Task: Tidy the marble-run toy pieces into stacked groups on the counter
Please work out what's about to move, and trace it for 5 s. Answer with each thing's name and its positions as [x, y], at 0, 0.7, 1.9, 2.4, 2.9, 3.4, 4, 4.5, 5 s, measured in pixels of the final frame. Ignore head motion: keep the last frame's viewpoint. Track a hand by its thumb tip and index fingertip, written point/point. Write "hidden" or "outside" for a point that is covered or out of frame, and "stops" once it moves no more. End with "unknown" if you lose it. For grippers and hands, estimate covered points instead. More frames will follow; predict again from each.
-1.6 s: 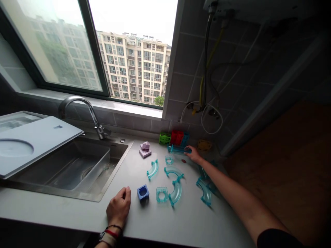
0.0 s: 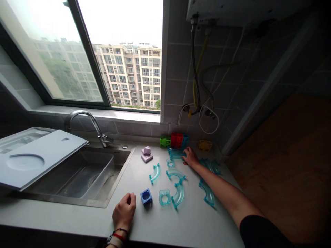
curved teal track piece: [208, 194] [208, 194] hidden hidden [204, 208] [201, 221] outside outside outside
curved teal track piece: [222, 186] [222, 186] [222, 186] [222, 186] [209, 196] [213, 203] outside outside outside
left hand: [133, 194]/[134, 203] [136, 192]/[134, 202] [227, 196]/[219, 183] [217, 188]/[211, 181] [213, 211]/[211, 206] [204, 218]/[200, 207] outside/[209, 240] outside/[226, 245] outside/[219, 244]
right hand: [182, 154]/[183, 150] [195, 175]/[194, 175] [223, 222]/[220, 228] [223, 223]/[222, 229] [220, 202]/[214, 202] [218, 202]/[220, 210] outside outside outside

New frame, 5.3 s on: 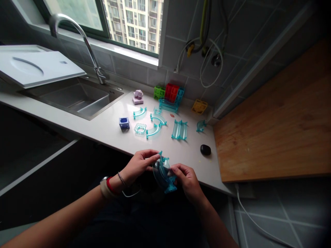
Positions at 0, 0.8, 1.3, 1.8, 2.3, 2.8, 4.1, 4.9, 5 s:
curved teal track piece: [160, 175] [169, 155] [169, 161] [170, 162] [171, 164] [170, 165] [173, 121] [169, 108] [169, 105]
curved teal track piece: [166, 175] [169, 163] [169, 169] [170, 171] [171, 172] [171, 173] [173, 125] [168, 111] [168, 108]
left hand: [161, 156]/[162, 155] [153, 153]/[157, 152] [153, 164]/[159, 154] [153, 168]/[160, 156] [153, 171]/[161, 157] [153, 174]/[162, 159] [168, 129]/[166, 125] [163, 114]/[162, 112] [162, 111]/[162, 108]
right hand: [173, 168]/[169, 171] [186, 168]/[176, 162] [190, 163]/[176, 165] [191, 162]/[178, 164] [191, 162]/[177, 165] [190, 161]/[175, 167] [190, 155]/[184, 158] stops

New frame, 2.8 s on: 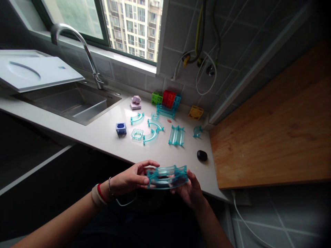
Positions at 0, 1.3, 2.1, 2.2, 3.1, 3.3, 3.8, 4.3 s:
curved teal track piece: [167, 173] [169, 128] [165, 114] [166, 111] [167, 111] [166, 112] stops
curved teal track piece: [167, 182] [169, 131] [165, 117] [165, 114] [167, 114] [166, 114] stops
left hand: [149, 182]/[159, 167] [165, 136]/[163, 131] [160, 120]/[159, 118] [160, 117]/[159, 114] [164, 114]/[164, 111] [162, 114]/[163, 111] [159, 113]/[159, 110] [162, 112]/[163, 108]
right hand: [186, 169]/[172, 174] [186, 162]/[180, 165] [188, 160]/[182, 164] stops

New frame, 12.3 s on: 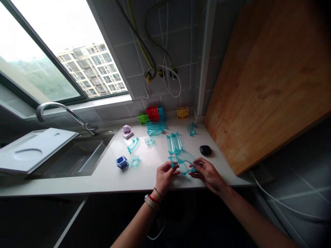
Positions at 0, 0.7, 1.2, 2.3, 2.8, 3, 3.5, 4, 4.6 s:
curved teal track piece: [186, 157] [180, 159] [181, 160] [184, 160] [179, 169] [180, 174] [180, 170] [189, 159] [168, 162]
curved teal track piece: [181, 166] [179, 163] [180, 163] [183, 163] [179, 172] [180, 177] [179, 175] [186, 162] [166, 167]
left hand: [178, 165]/[177, 164] [179, 167]/[169, 156] [177, 166]/[169, 162] [180, 167]/[175, 159] [187, 175]/[181, 161] [188, 180]/[184, 170] [178, 175]/[176, 165] [173, 168]/[169, 153] [158, 168]/[160, 154]
right hand: [194, 164]/[195, 164] [189, 166]/[190, 164] [187, 169]/[191, 159] [189, 167]/[190, 160] [189, 170]/[185, 168] [191, 169]/[184, 173] [189, 175]/[186, 170] [194, 165]/[193, 162] [176, 168]/[175, 164]

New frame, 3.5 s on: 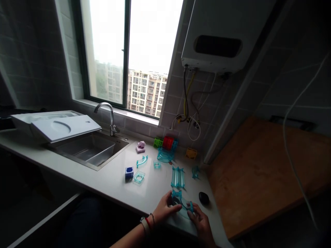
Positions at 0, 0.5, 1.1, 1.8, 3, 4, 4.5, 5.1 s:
curved teal track piece: [184, 203] [191, 198] [177, 191] [178, 190] [181, 161] stops
curved teal track piece: [182, 208] [188, 200] [175, 195] [175, 194] [180, 163] stops
left hand: [182, 207]/[180, 198] [180, 198]/[177, 184] [166, 192]/[172, 181] [169, 193]/[173, 187] [162, 195]/[165, 199] [163, 195]/[165, 199] [180, 174]/[176, 174] [180, 175]/[178, 172]
right hand: [190, 212]/[187, 207] [196, 206]/[194, 203] [184, 199]/[183, 195] [175, 194]/[179, 185] [178, 158]/[179, 157] [186, 202]/[187, 210] [191, 203]/[189, 210] [193, 203]/[190, 210]

